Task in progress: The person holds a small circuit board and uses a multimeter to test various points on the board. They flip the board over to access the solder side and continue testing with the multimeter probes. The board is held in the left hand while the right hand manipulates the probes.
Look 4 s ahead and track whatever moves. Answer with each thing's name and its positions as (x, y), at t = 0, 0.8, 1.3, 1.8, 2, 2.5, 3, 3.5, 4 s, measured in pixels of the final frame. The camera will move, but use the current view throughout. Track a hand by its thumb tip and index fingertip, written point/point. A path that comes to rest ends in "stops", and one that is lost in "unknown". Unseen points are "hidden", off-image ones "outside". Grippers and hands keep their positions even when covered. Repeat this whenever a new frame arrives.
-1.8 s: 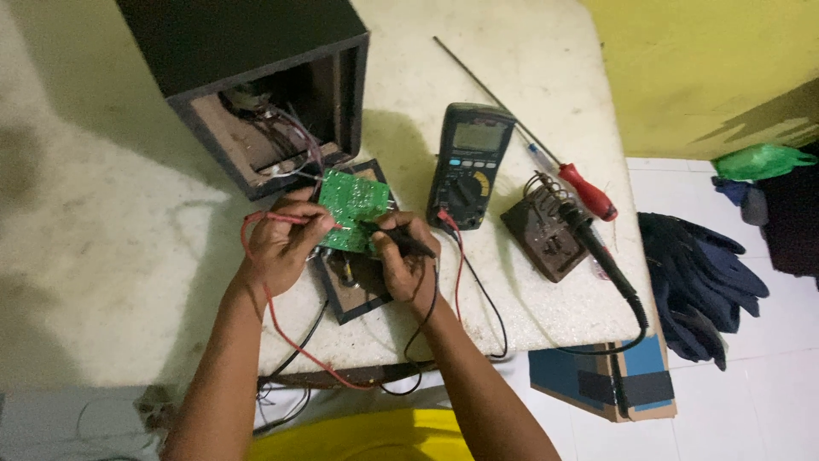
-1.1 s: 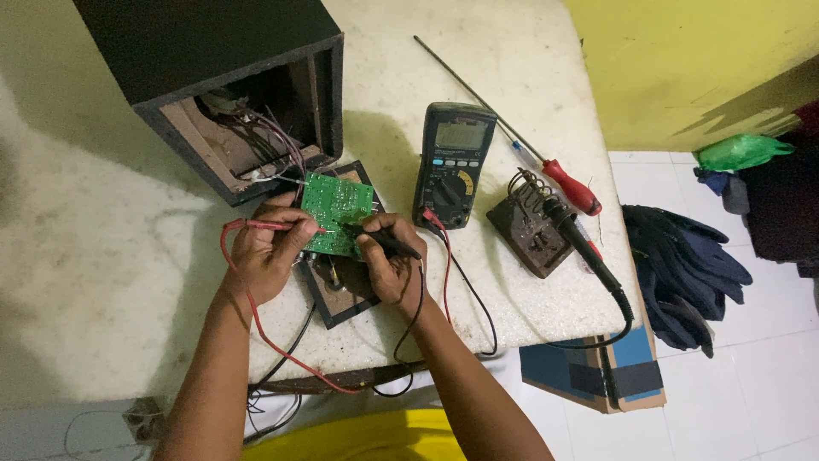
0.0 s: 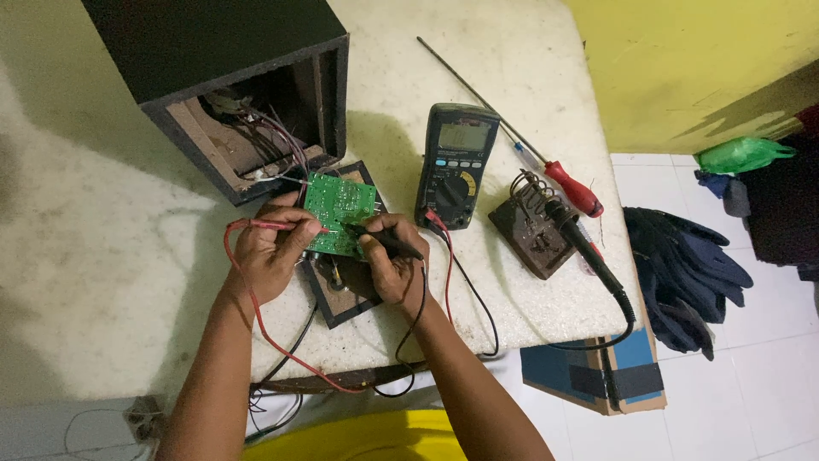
green circuit board: (339, 215) (339, 215) (339, 215) (339, 215) (339, 215) (339, 215) (339, 215) (341, 210) (279, 182)
red multimeter probe: (276, 225) (277, 225) (277, 225) (274, 221) (263, 219) (260, 227) (265, 225) (291, 263) (248, 252)
black multimeter probe: (390, 243) (390, 242) (390, 242) (399, 240) (395, 242) (403, 244) (399, 235) (414, 242) (423, 251)
left hand: (316, 223)/(314, 224) (317, 223)/(314, 224) (315, 222)/(312, 223) (305, 216)/(311, 216) (288, 211)/(299, 215) (292, 218)/(299, 218) (294, 218)/(299, 209) (337, 270)/(324, 216) (256, 210)/(269, 200)
right hand: (368, 231)/(371, 226) (366, 232)/(372, 226) (368, 231)/(374, 225) (374, 229)/(379, 225) (370, 235)/(378, 229) (387, 225)/(373, 215) (378, 228)/(381, 220) (405, 226)/(391, 213) (415, 245)/(403, 225)

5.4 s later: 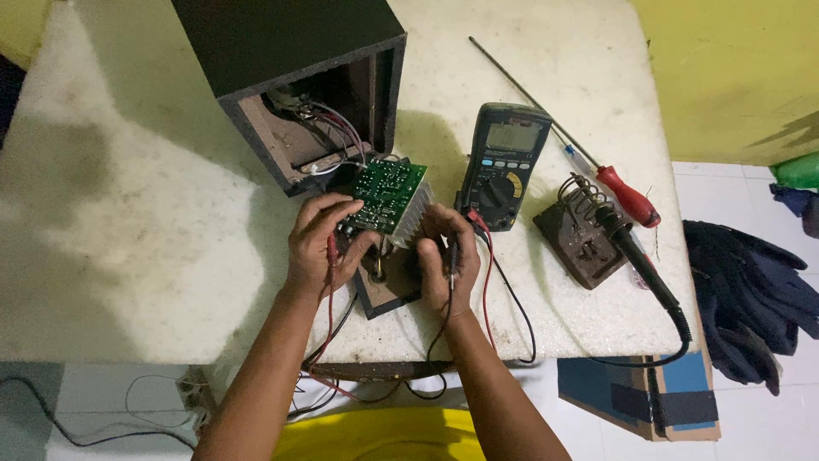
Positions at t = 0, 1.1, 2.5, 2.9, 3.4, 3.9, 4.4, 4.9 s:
red multimeter probe: (333, 246) (295, 234) (308, 219) (326, 214) (319, 221) (325, 221) stops
black multimeter probe: (453, 250) (440, 247) (418, 250) (430, 235) stops
left hand: (374, 230)/(359, 201) (315, 221)/(323, 201) (327, 223)/(337, 210) (349, 220)/(341, 209) (341, 222)/(335, 218) (349, 219)/(344, 216) (355, 220)/(350, 213) (348, 220)/(344, 215)
right hand: (425, 242)/(443, 210) (413, 230)/(428, 194) (409, 234)/(398, 207) (415, 230)/(413, 217) (411, 224)/(414, 219) stops

